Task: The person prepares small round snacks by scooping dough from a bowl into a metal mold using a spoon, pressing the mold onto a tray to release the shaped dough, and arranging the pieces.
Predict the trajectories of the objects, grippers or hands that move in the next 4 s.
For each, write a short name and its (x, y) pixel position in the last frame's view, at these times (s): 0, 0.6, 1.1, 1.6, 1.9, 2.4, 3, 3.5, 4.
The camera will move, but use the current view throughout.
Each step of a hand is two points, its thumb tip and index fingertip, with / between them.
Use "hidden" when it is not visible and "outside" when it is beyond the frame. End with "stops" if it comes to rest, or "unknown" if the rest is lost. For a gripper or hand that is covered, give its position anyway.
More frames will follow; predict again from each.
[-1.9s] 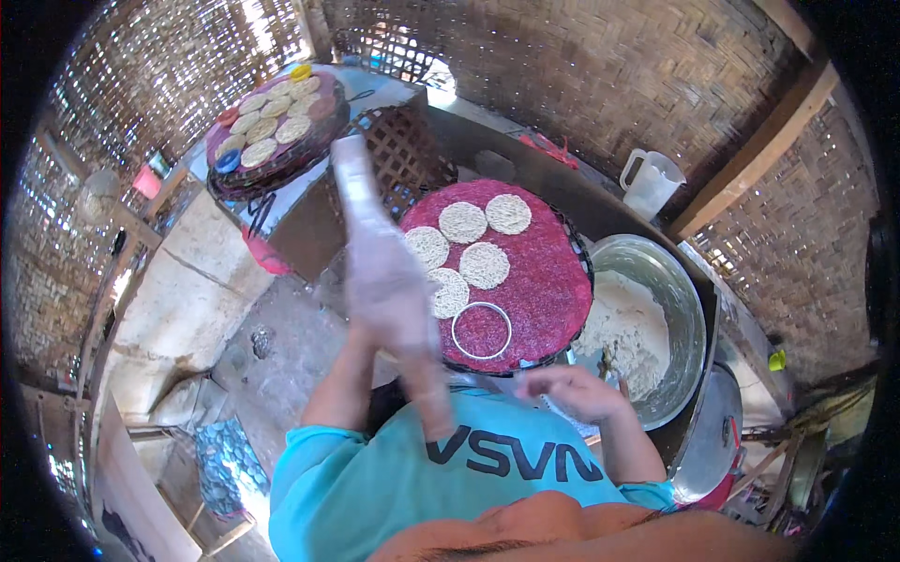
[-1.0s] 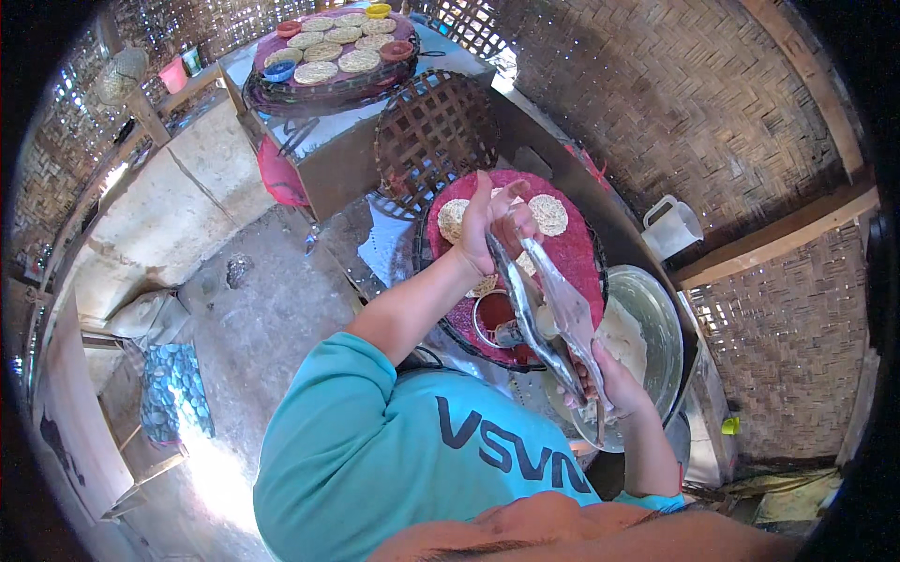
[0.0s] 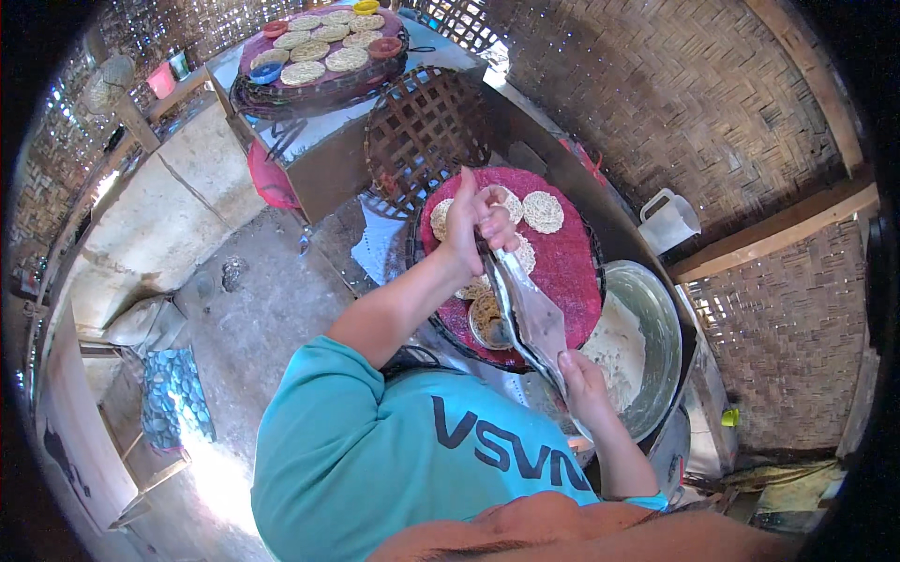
metal dough mold with wing handles: (512, 312) (559, 285) (410, 254) (410, 255) (417, 250) (491, 241) (590, 317) (606, 239) (470, 192)
wooden press plunger with white piston: (537, 315) (584, 293) (380, 239) (378, 241) (387, 239) (511, 259) (692, 398) (681, 318) (556, 271)
white shaping ring: (494, 322) (494, 322) (490, 320) (519, 301) (538, 298) stops
wooden-handled dough spatula: (607, 391) (607, 391) (607, 391) (607, 391) (607, 391) (607, 391) (607, 391) (594, 389) (585, 388)
left hand: (462, 169)/(501, 197) (535, 245)/(557, 227) (430, 243)/(408, 213) (431, 251)/(418, 212) (423, 256)/(418, 212) (521, 267)/(513, 234) (579, 321)/(594, 304) (624, 254)/(628, 232) (478, 215)/(487, 188)
right hand: (563, 357)/(551, 373) (598, 356)/(598, 333) (526, 319)/(531, 322) (552, 309)/(556, 313) (565, 307)/(570, 313) (611, 278)/(626, 261) (696, 383)/(733, 359) (668, 384)/(696, 356) (593, 418)/(598, 404)

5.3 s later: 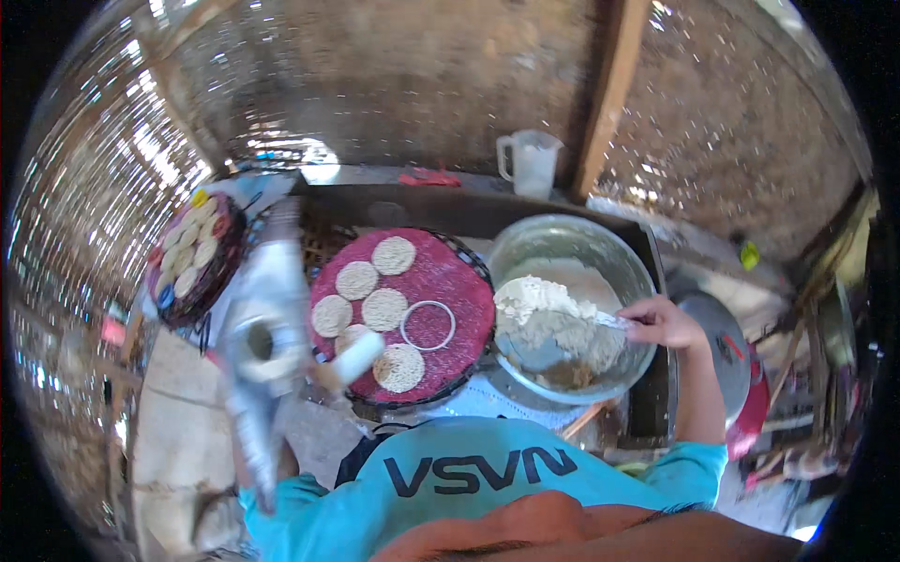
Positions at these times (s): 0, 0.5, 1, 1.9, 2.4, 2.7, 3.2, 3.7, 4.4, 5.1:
metal dough mold with wing handles: (263, 341) (391, 354) (352, 332) (323, 331) (335, 343) (361, 340) (364, 338) (318, 331) (362, 338) (354, 334)
wooden press plunger with white piston: (321, 382) (355, 413) (352, 399) (359, 404) (325, 411) (341, 407) stops
wooden-handled dough spatula: (598, 318) (487, 307) (483, 341) (448, 311) (436, 337) (413, 343) (447, 339) (462, 308) (435, 322) (440, 332)
left hand: (304, 353)/(297, 321) (402, 363)/(398, 323) (362, 333)/(355, 303) (337, 323)/(357, 297) (338, 344)/(327, 314) (363, 342)/(354, 314) (362, 344)/(353, 315) (333, 324)/(340, 309) (367, 341)/(358, 307) (362, 333)/(355, 306)
right hand: (626, 336)/(615, 322) (537, 304)/(521, 263) (560, 315)/(561, 296) (486, 324)/(491, 302) (483, 334)/(483, 306) (434, 355)/(415, 332) (486, 333)/(470, 318) (510, 300)/(499, 276) (457, 328)/(461, 303) (482, 326)/(459, 316)

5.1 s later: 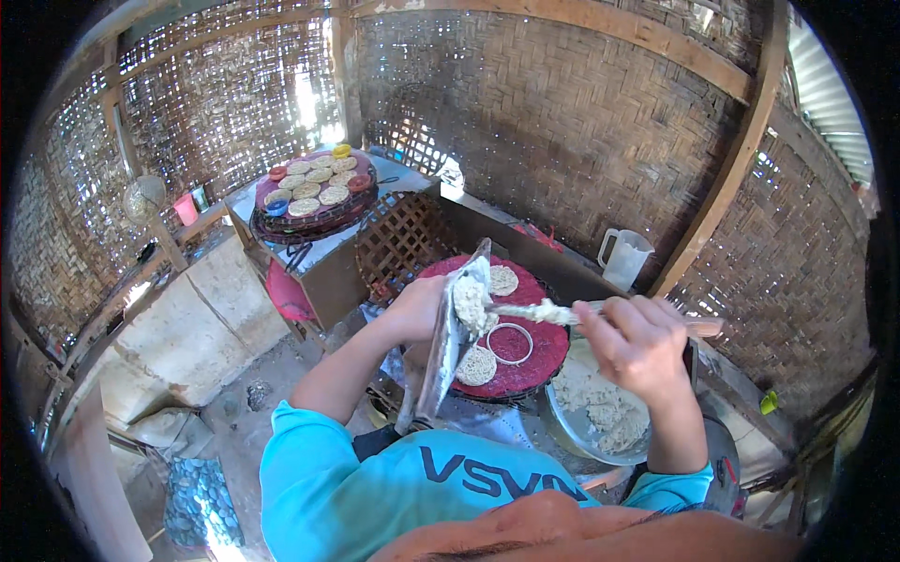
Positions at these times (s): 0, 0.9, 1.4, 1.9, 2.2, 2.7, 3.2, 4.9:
metal dough mold with wing handles: (457, 318) (550, 308) (560, 298) (571, 293) (584, 312) (508, 259) (503, 335) (328, 381)
wooden press plunger with white piston: (415, 379) (491, 362) (533, 351) (547, 367) (552, 381) (555, 362) (611, 350) (276, 362)
wooden-handled dough spatula: (577, 316) (568, 313) (607, 343) (603, 370) (644, 339) (591, 421) stops
left hand: (468, 318)/(467, 297) (560, 289)/(566, 282) (556, 264)/(574, 271) (569, 272)/(587, 277) (583, 289)/(597, 295) (547, 295)/(558, 271) (512, 372)/(540, 329) (360, 373)/(349, 349)
right hand: (597, 327)/(590, 312) (582, 347)/(588, 334) (616, 363)/(629, 354) (615, 391)/(625, 380) (649, 367)/(659, 359) (620, 406)/(631, 379) (645, 358)/(601, 318) (548, 388)/(540, 392)

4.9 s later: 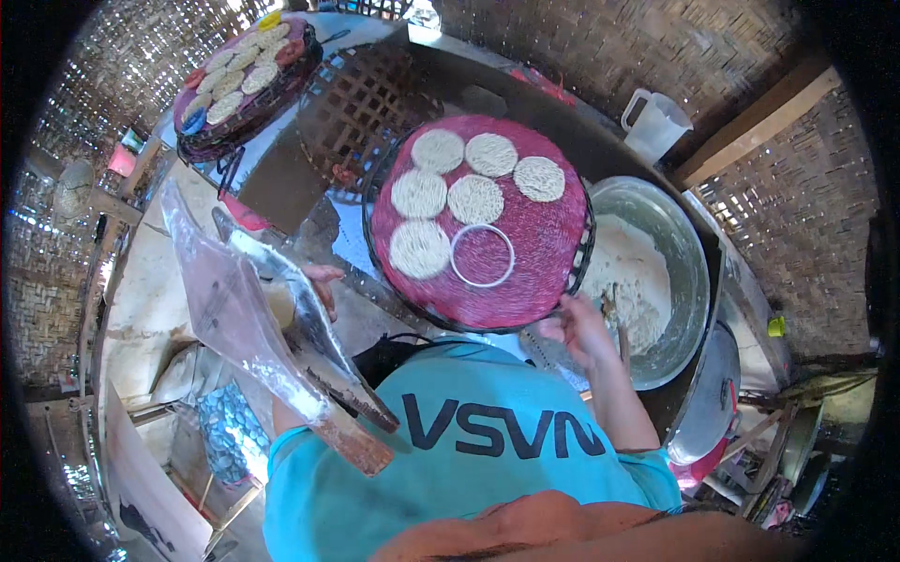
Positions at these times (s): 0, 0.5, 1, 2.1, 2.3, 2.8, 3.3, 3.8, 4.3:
metal dough mold with wing handles: (298, 312) (451, 229) (492, 277) (472, 227) (482, 243) (460, 252) (440, 213) (315, 280) (305, 294)
wooden press plunger with white piston: (236, 312) (546, 222) (585, 239) (505, 194) (515, 210) (489, 226) (471, 184) (276, 282) (266, 300)
white shaping ring: (482, 256) (482, 256) (482, 256) (482, 256) (482, 256) (482, 256) (482, 256) (462, 261) (532, 251)
left hand: (332, 294)/(315, 262) (467, 270)/(472, 210) (405, 194)/(473, 42) (370, 99)/(414, 106) (387, 110)/(429, 125) (365, 112)/(407, 136) (472, 244)/(467, 191) (330, 275)/(320, 255) (329, 278)/(320, 261)
right hand: (563, 292)/(553, 293) (602, 328)/(528, 290) (645, 262)/(547, 300) (560, 241)/(543, 253) (568, 263)/(552, 264) (535, 275)/(529, 259) (520, 261)/(510, 225) (489, 247)/(500, 247) (565, 247)/(573, 247)

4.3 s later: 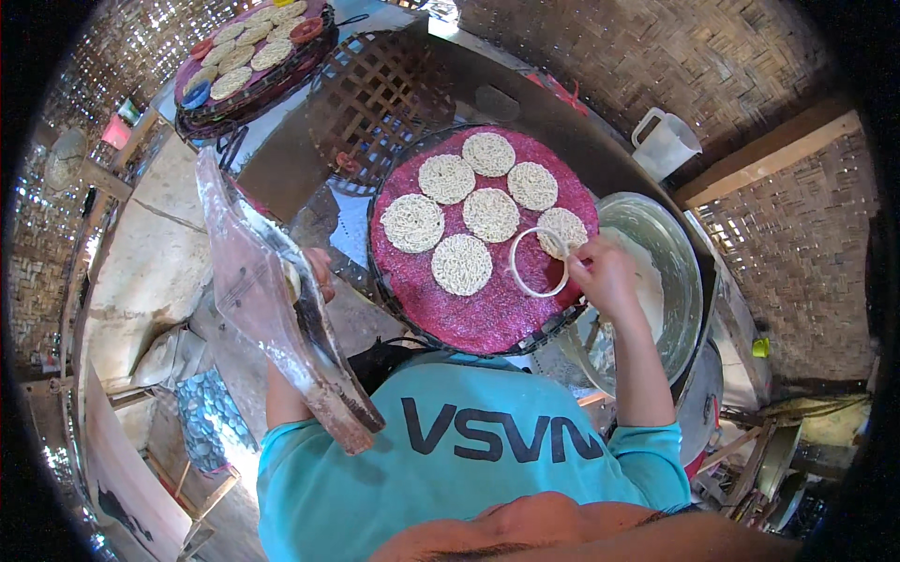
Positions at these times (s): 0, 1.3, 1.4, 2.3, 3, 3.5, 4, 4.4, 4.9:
metal dough mold with wing handles: (302, 288) (542, 249) (543, 256) (530, 235) (525, 227) (688, 180) (615, 306) (539, 199) (230, 209)
wooden press plunger with white piston: (260, 292) (589, 238) (590, 249) (555, 221) (549, 212) (758, 165) (723, 406) (745, 301) (405, 224)
wooden-handled dough spatula: (617, 354) (617, 354) (617, 354) (617, 354) (617, 354) (617, 354) (617, 354) (617, 354) (620, 329)
left hand: (328, 274)/(320, 255) (509, 170)/(550, 127) (474, 66)/(550, 82) (449, 96)/(490, 108) (439, 82)/(499, 98) (667, 161)/(652, 151) (566, 277)/(581, 263) (584, 245)/(605, 176) (252, 156)/(270, 141)
right hand: (573, 261)/(580, 260) (617, 291)/(566, 294) (629, 286)/(582, 295) (594, 259)/(588, 288) (587, 261)/(572, 280) (757, 192)/(754, 136) (715, 390)/(778, 372) (791, 364)/(802, 363) (603, 338)/(615, 322)

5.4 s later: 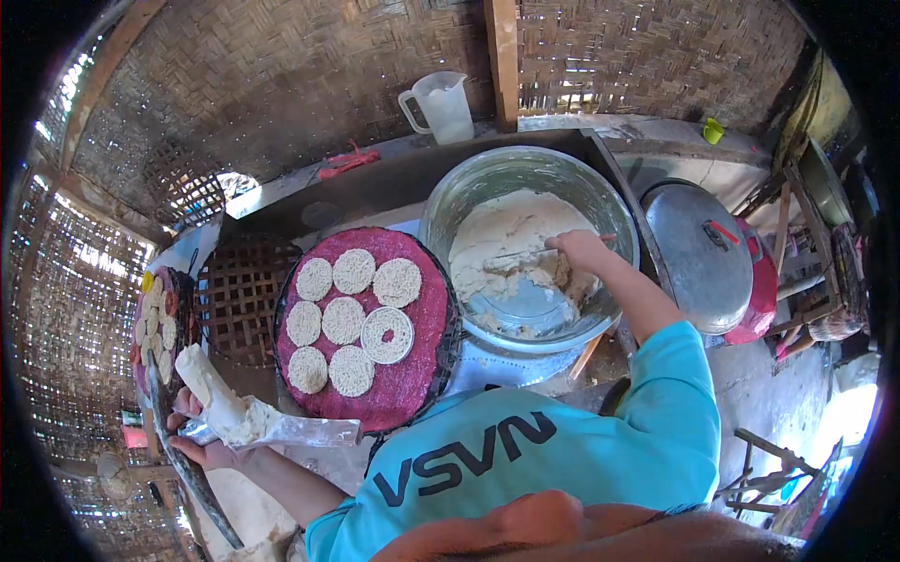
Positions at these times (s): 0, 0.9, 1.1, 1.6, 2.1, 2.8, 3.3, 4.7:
metal dough mold with wing handles: (176, 450) (177, 489) (180, 495) (346, 379) (296, 364) (291, 351) (299, 344) (303, 293)
wooden press plunger with white piston: (253, 424) (270, 464) (272, 477) (339, 446) (330, 439) (335, 428) (339, 426) (360, 387)
wooden-handled dough spatula: (537, 253) (570, 292) (566, 267) (417, 315) (355, 386) (358, 353) (384, 335) (410, 287)
left hand: (172, 442)/(174, 426) (188, 486)/(179, 468) (210, 485)/(188, 461) (352, 388)/(336, 348) (319, 370)/(305, 333) (310, 332)/(324, 307) (314, 341)/(317, 313) (335, 301)/(321, 261)
right hand: (567, 259)/(554, 249) (593, 280)/(584, 277) (597, 275)/(589, 273) (465, 306)/(456, 290) (430, 336)/(389, 329) (433, 312)/(409, 300) (438, 310)/(426, 280) (476, 273)/(470, 243)

